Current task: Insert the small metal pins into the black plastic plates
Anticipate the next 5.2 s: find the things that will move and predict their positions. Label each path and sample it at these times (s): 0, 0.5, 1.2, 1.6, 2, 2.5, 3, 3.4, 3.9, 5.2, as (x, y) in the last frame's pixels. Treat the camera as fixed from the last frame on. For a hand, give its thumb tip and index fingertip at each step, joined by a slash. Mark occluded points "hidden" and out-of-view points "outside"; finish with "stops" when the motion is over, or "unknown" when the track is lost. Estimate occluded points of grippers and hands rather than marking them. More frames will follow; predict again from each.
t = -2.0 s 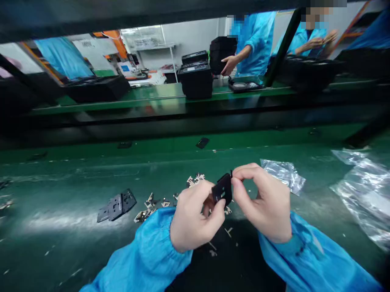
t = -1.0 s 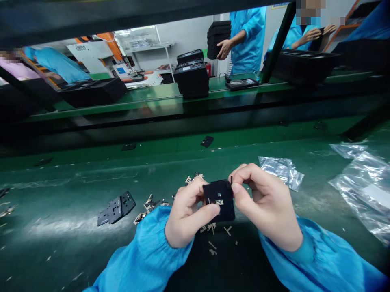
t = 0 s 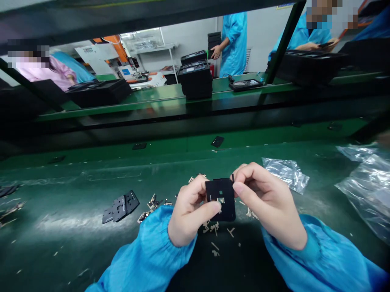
black plastic plate: (221, 200) (221, 201) (218, 201) (218, 201) (215, 203) (212, 207) (215, 209) (213, 190) (192, 160) (207, 169)
small metal pin: (233, 178) (234, 181) (225, 195) (226, 194) (224, 201) hidden hidden hidden hidden hidden
left hand: (222, 204)/(222, 196) (221, 204)/(215, 198) (217, 201)/(211, 197) (217, 202)/(213, 197) (214, 204)/(212, 201) (209, 204)/(211, 208) (203, 203)/(209, 210) (202, 185)/(205, 190) (188, 165)/(196, 163) (202, 178)/(203, 181)
right hand: (235, 181)/(238, 190) (235, 183)/(238, 192) (227, 195)/(230, 203) (225, 198)/(232, 207) (224, 205)/(229, 211) (222, 216)/(230, 222) (224, 212)/(230, 218) (223, 190)/(226, 194) (204, 192)/(203, 192) (219, 180)/(217, 182)

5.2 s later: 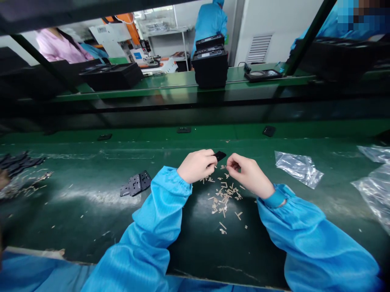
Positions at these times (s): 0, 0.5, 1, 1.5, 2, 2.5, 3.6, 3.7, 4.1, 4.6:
black plastic plate: (219, 157) (224, 160) (223, 155) (225, 156) (221, 151) (222, 152) (222, 151) (222, 151) (227, 155) (215, 155)
left hand: (214, 164)/(214, 168) (224, 171)/(228, 170) (226, 163)/(227, 168) (226, 167)/(229, 171) (222, 161)/(225, 166) (222, 163)/(227, 167) (223, 162)/(226, 167) (222, 162)/(226, 167) (226, 166)/(229, 170) (218, 165)/(221, 168)
right hand: (231, 167)/(229, 169) (238, 170)/(232, 174) (233, 166)/(232, 168) (233, 166)/(231, 170) (243, 163)/(243, 170) (245, 161)/(242, 166) (241, 165)/(240, 168) (244, 165)/(238, 166) (235, 165)/(232, 166) (231, 165)/(229, 166)

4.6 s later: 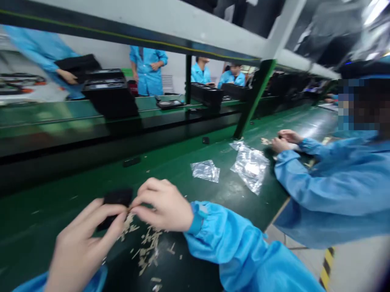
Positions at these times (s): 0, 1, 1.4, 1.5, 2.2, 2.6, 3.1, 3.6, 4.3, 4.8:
black plastic plate: (117, 203) (131, 205) (116, 205) (114, 207) (115, 210) (117, 209) (117, 210) (116, 210) (113, 217) (115, 221)
small metal pin: (129, 211) (137, 214) (142, 203) (143, 205) (139, 207) (139, 207) (141, 207) (140, 209) (141, 213) hidden
left hand: (124, 212)/(128, 214) (133, 211)/(133, 218) (133, 216)/(96, 184) (134, 216)/(98, 188) (133, 217)/(101, 189) (132, 219)/(101, 190) (133, 220)/(100, 190) (131, 219)/(100, 190) (129, 227)/(91, 201) (124, 226)/(85, 215)
right hand: (136, 207)/(136, 208) (149, 206)/(140, 215) (149, 203)/(149, 206) (148, 204)/(149, 207) (144, 209)/(143, 214) (141, 206)/(143, 211) (143, 207)/(145, 212) (143, 209)/(144, 212) (144, 212)/(146, 217) (141, 224)/(142, 228)

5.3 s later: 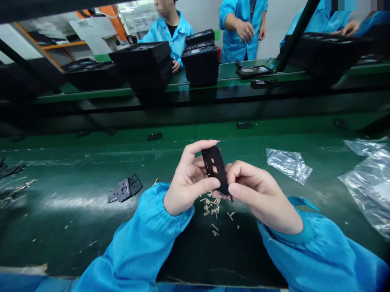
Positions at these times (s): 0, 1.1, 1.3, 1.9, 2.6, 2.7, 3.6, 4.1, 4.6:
black plastic plate: (216, 170) (208, 175) (209, 177) (200, 168) (199, 123) (206, 128) (216, 129) stops
left hand: (223, 182)/(214, 143) (227, 178)/(211, 156) (227, 178)/(212, 158) (222, 175)/(201, 149) (205, 128)/(202, 125) (207, 130)/(204, 127) (202, 159)/(200, 159) (216, 160)/(213, 160) (219, 169)/(216, 170)
right hand: (228, 185)/(233, 191) (233, 178)/(233, 189) (235, 180)/(232, 188) (230, 175)/(231, 184) (221, 161)/(225, 166) (221, 161)/(225, 166) (217, 167)/(219, 171) (217, 161)/(219, 163) (220, 166)/(220, 168)

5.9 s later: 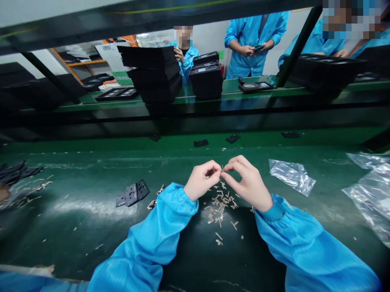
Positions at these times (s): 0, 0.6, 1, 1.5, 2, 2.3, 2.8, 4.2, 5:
black plastic plate: (201, 143) (201, 143) (201, 143) (201, 143) (201, 143) (201, 143) (201, 143) (231, 142) (245, 145)
small metal pin: (222, 170) (222, 171) (222, 172) (222, 172) (221, 172) (222, 174) (216, 169) (261, 147) (261, 160)
left hand: (221, 173)/(219, 176) (219, 174)/(218, 177) (219, 176)/(219, 178) (219, 176)/(219, 179) (218, 176)/(219, 178) (218, 176)/(219, 179) (215, 168)/(212, 172) (232, 140)/(229, 138) (249, 160)/(243, 158)
right hand: (224, 172)/(224, 174) (227, 171)/(227, 175) (226, 172)/(224, 177) (226, 174)/(224, 177) (226, 174)/(224, 175) (225, 174)/(224, 178) (230, 172)/(230, 179) (266, 150)/(265, 153) (266, 160)/(269, 165)

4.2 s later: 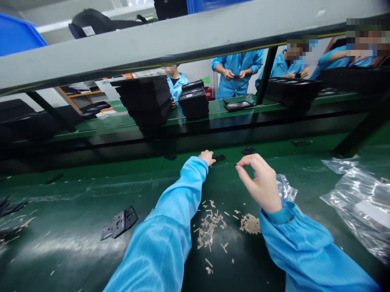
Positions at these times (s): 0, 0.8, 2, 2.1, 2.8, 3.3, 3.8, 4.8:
black plastic plate: (218, 158) (215, 166) (220, 175) (219, 175) (218, 173) (215, 172) (217, 174) (220, 180)
small metal pin: (236, 165) (233, 177) (232, 180) (232, 181) (231, 180) (230, 181) (233, 184) (230, 203)
left hand: (219, 156)/(217, 155) (223, 178)/(219, 176) (222, 191)/(221, 191) (222, 191)/(220, 191) (221, 190)/(220, 191) (219, 186)/(216, 189) (220, 188)/(218, 187) (223, 190)/(220, 188)
right hand: (240, 167)/(239, 170) (237, 177)/(239, 181) (232, 181)/(234, 188) (232, 181)/(235, 188) (232, 183)/(233, 188) (233, 184)/(234, 190) (235, 186)/(236, 193) (229, 198)/(233, 202)

